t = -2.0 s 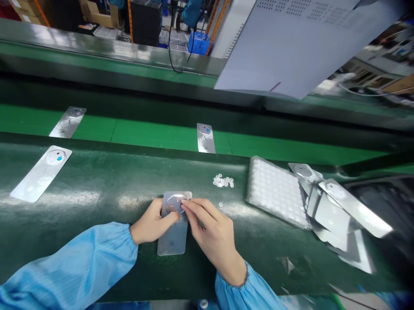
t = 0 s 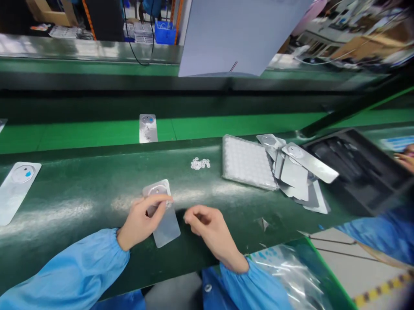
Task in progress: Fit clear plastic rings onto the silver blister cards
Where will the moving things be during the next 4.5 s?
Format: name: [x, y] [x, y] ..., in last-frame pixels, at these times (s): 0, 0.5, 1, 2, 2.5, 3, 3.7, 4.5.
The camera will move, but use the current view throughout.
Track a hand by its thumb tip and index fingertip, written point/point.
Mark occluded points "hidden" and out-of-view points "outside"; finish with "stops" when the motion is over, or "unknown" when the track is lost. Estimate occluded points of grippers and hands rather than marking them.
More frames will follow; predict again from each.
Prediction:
silver blister card: [162, 214] [168, 220] [167, 218] [168, 223] [169, 136] [160, 110] [157, 113] [180, 171]
silver blister card: [148, 128] [148, 128] [148, 128] [148, 128] [105, 131] [113, 117] [184, 198] [183, 159]
clear plastic ring: [186, 220] [174, 208] [173, 204] [171, 202] hidden hidden hidden hidden
left hand: [167, 205]/[171, 194] [173, 212]/[177, 204] [173, 209]/[174, 203] [168, 202]/[152, 173] [118, 139]/[96, 123] [128, 126]/[120, 120] [155, 122]/[159, 102] [182, 153]/[173, 166]
right hand: [182, 216]/[186, 228] [169, 209]/[173, 216] [170, 205]/[172, 212] [167, 199]/[172, 200] [166, 132]/[173, 151] [159, 176]/[156, 180] [175, 201]/[177, 200] [179, 176]/[170, 189]

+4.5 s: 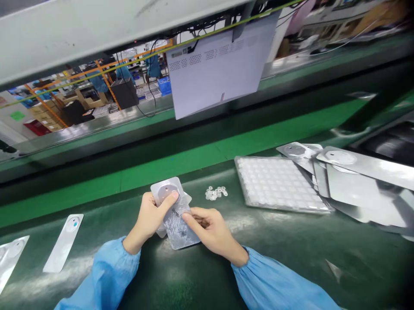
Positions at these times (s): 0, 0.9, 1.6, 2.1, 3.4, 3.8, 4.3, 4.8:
silver blister card: [175, 214] [172, 221] [170, 222] [170, 221] [168, 222] [167, 222] [134, 171] [97, 186]
silver blister card: [178, 207] [178, 207] [178, 207] [178, 207] [178, 207] [178, 207] [178, 207] [164, 224]
left hand: [179, 194]/[177, 205] [174, 198]/[172, 211] [171, 205]/[167, 214] [171, 204]/[168, 214] [166, 202]/[164, 190] [170, 204]/[164, 192] [127, 162]/[121, 158] [165, 240]/[162, 215]
right hand: [181, 216]/[180, 229] [180, 224]/[191, 242] [180, 224]/[183, 239] [181, 224]/[191, 241] [180, 226]/[199, 240] [180, 227]/[198, 241] [181, 221]/[174, 218] [175, 230]/[174, 213]

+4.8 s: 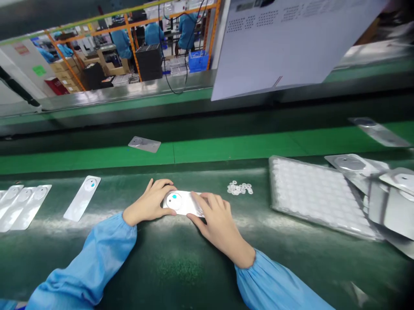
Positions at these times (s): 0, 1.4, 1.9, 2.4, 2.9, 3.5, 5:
silver blister card: [183, 203] [180, 232] [182, 235] [178, 230] [183, 228] [180, 231] [189, 226]
left hand: [178, 218]/[178, 195] [190, 215]/[191, 216] [189, 217]/[190, 225] [187, 213]/[186, 219] [186, 213]/[184, 217] [189, 215]/[186, 218] [184, 210]/[178, 208]
right hand: [190, 212]/[191, 196] [196, 218]/[186, 208] [195, 217]/[187, 213] [208, 208]/[207, 212] outside [244, 187]/[246, 195] [406, 303]/[382, 288]

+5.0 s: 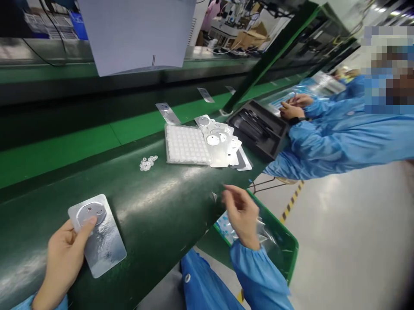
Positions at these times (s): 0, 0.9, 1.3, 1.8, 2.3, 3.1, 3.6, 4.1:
silver blister card: [98, 235] [96, 242] [99, 241] [95, 245] stops
clear plastic ring: hidden hidden [149, 170] [102, 224] [105, 223] [109, 222] [109, 219] [104, 219]
left hand: [97, 217]/[95, 216] [96, 220]/[102, 212] [96, 221]/[90, 202] [105, 226]/[106, 217] [106, 225]/[110, 217] [107, 227]/[112, 226] [104, 227]/[100, 206] [103, 227]/[78, 199]
right hand: [225, 193]/[219, 191] [152, 167]/[151, 171] [144, 171]/[150, 176] [96, 226]/[111, 229] [98, 226]/[110, 228] [109, 224]/[113, 228] [108, 219]/[112, 223] [104, 219]/[108, 223]

